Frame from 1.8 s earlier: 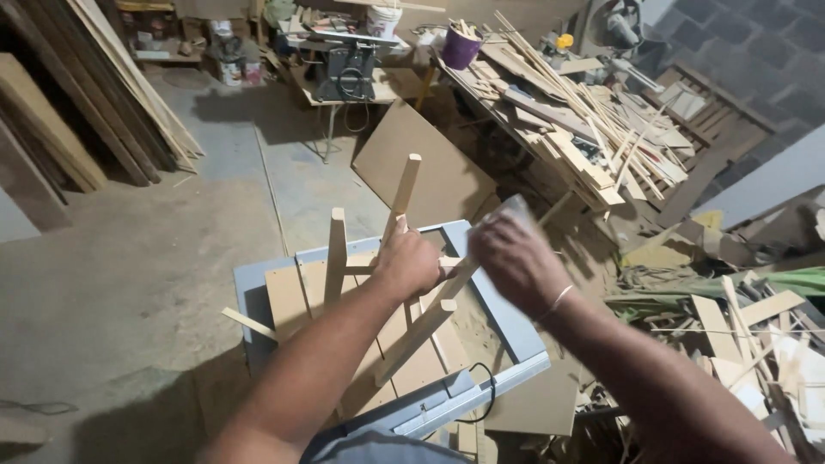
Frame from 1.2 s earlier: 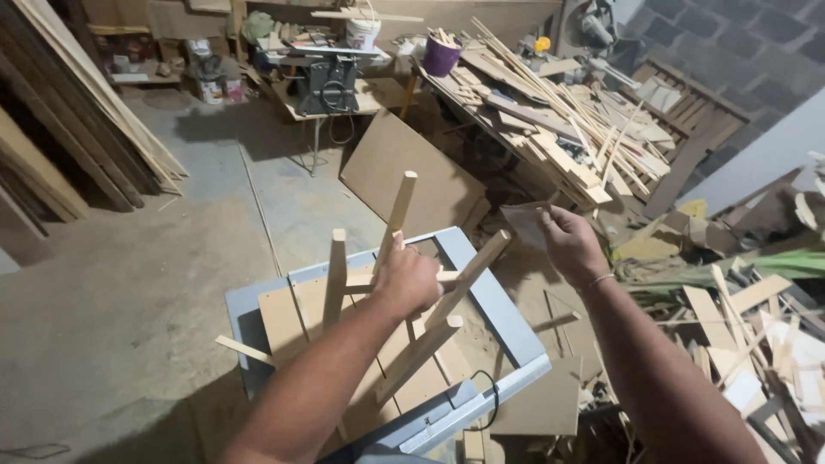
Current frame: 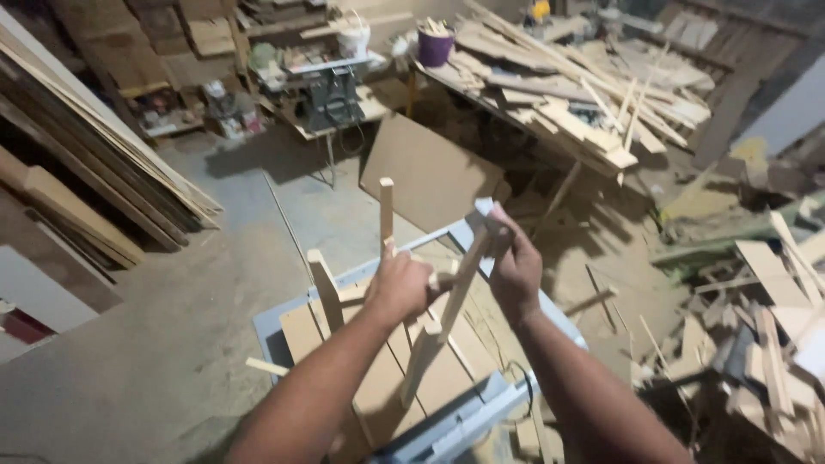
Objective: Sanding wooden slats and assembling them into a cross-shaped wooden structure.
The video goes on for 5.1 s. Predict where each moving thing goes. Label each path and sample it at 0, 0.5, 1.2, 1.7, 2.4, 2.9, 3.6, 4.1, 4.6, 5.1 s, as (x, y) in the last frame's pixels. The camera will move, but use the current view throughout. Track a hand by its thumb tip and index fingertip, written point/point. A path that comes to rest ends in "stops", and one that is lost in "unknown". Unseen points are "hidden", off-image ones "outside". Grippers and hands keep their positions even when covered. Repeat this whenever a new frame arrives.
four-legged wooden cross stand: (400, 291) (396, 308) (387, 300) (410, 340) (406, 320) (411, 313) (408, 309) (409, 308) (407, 310) (416, 309)
sandpaper sheet: (483, 226) (481, 258) (463, 344) (548, 280) (479, 239) (488, 217) (490, 228) (503, 233) (489, 240) (489, 282)
left hand: (438, 292)/(423, 284) (410, 337)/(424, 299) (341, 313)/(342, 313) (429, 350)/(435, 354) (424, 306)/(426, 300) (427, 307)/(425, 306) (429, 317)/(428, 308) (437, 312)/(430, 304) (448, 313)/(431, 306) (461, 363)/(448, 339)
right hand: (505, 231)/(490, 211) (498, 239)/(488, 253) (469, 341)/(453, 317) (564, 287)/(566, 267) (493, 277)/(473, 268) (476, 242)/(467, 235) (497, 229)/(487, 239) (501, 255)/(501, 234) (497, 260)/(489, 238) (491, 270)/(477, 274)

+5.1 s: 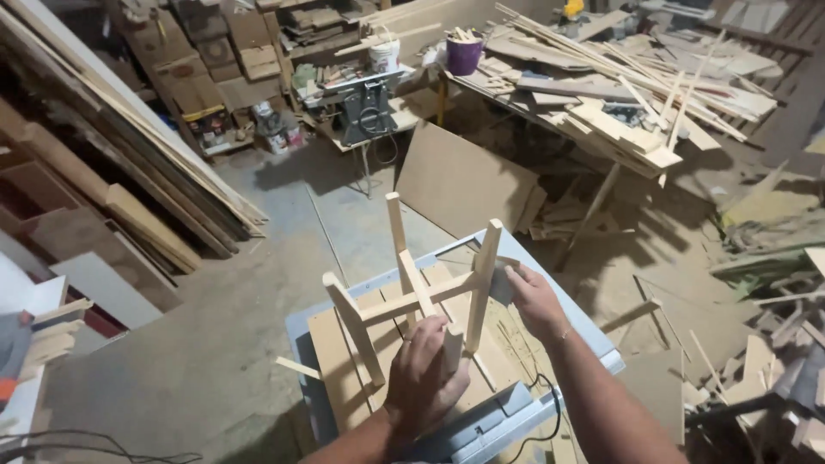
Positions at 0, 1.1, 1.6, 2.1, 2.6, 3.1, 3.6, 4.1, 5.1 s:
four-legged wooden cross stand: (419, 302) (376, 309) (386, 311) (392, 305) (387, 309) (389, 306) (378, 305) (374, 300) (371, 312)
sandpaper sheet: (503, 280) (502, 239) (478, 229) (483, 257) (458, 266) (470, 239) (492, 261) (446, 331) (452, 246)
left hand: (463, 356)/(449, 332) (408, 292)/(404, 280) (423, 312)/(418, 309) (432, 305)/(430, 305) (439, 310)/(420, 303) (444, 306)/(425, 305) (371, 376)/(379, 318) (344, 337)/(336, 335) (419, 308)/(410, 307)
right hand: (505, 268)/(491, 272) (516, 257)/(492, 234) (472, 249)/(457, 254) (492, 233)/(463, 236) (450, 311)/(434, 303) (487, 270)/(472, 244) (502, 241)/(491, 253) (457, 324)/(446, 328) (449, 292)/(434, 277)

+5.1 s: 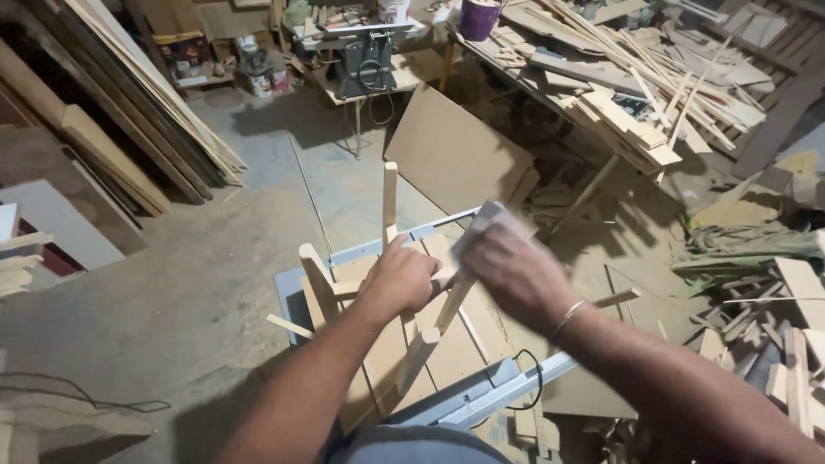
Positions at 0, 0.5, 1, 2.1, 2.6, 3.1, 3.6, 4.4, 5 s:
four-legged wooden cross stand: (397, 286) (401, 286) (403, 284) (406, 285) (400, 289) (406, 280) (383, 288) stops
sandpaper sheet: (486, 227) (499, 223) (492, 223) (507, 223) (501, 253) (502, 280) (472, 333) (480, 209) (478, 262)
left hand: (439, 286)/(428, 283) (446, 281)/(441, 278) (447, 283)/(437, 280) (445, 270)/(444, 268) (400, 342)/(386, 311) (390, 328)/(378, 308) (336, 306)/(330, 299) (440, 275)/(413, 279) (422, 279)/(419, 276)
right hand: (478, 273)/(462, 256) (499, 237)/(486, 225) (517, 230)/(498, 214) (522, 217)/(512, 205) (498, 272)/(503, 244) (501, 292)/(503, 276) (483, 326)/(474, 321) (454, 251)/(438, 242) (496, 248)/(484, 260)

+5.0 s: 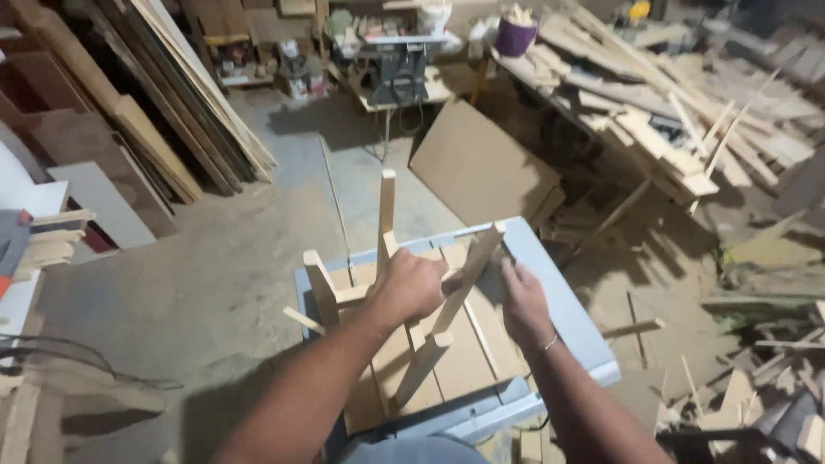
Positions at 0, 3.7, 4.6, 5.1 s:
four-legged wooden cross stand: (400, 291) outside hidden hidden
left hand: (437, 286)/(435, 283) outside outside outside

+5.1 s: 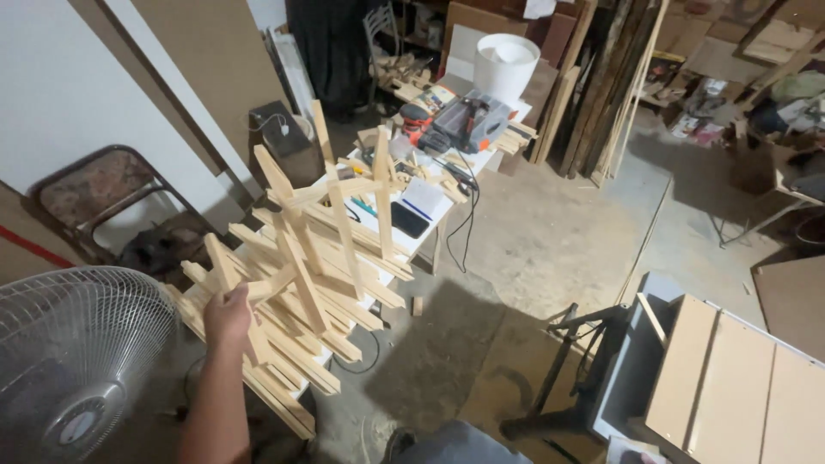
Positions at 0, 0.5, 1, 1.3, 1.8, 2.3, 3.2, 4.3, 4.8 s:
four-legged wooden cross stand: (266, 286) (323, 331) (629, 331) (724, 360) (756, 422) (821, 426) outside (788, 463) (802, 462)
left hand: (251, 284)/(241, 294) (315, 374)/(300, 374) (615, 321)/(606, 341) (725, 316)/(702, 325) (789, 374)/(766, 383) outside outside outside outside

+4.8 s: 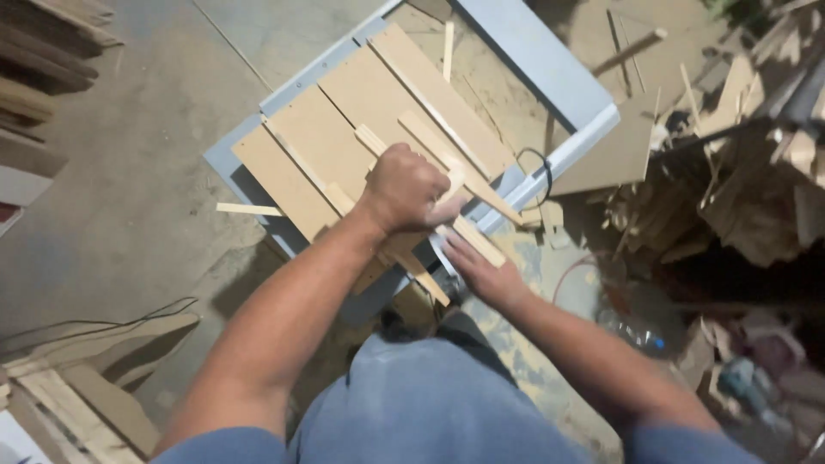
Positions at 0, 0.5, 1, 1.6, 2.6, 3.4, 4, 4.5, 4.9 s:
sandpaper sheet: (443, 250) (462, 268) (429, 240) (538, 312) (490, 250) (454, 241) (457, 239) (450, 231) (438, 228)
four-legged wooden cross stand: (423, 204) (425, 204) (425, 199) (432, 172) (434, 201) (423, 191) (423, 190) (423, 190) (417, 192)
left hand: (468, 201)/(435, 200) (470, 200)/(437, 197) (472, 198)/(440, 194) (497, 146)/(462, 140) (496, 214)/(450, 203) (491, 201)/(457, 195) (495, 199)/(461, 193) (478, 194)/(464, 193) (482, 196)/(461, 190)
right hand: (458, 264)/(443, 246) (476, 281)/(459, 265) (441, 253)/(428, 237) (552, 328)/(543, 312) (492, 271)/(483, 244) (467, 257)/(455, 234) (451, 235)/(469, 226) (449, 231)/(461, 222) (433, 216)/(434, 208)

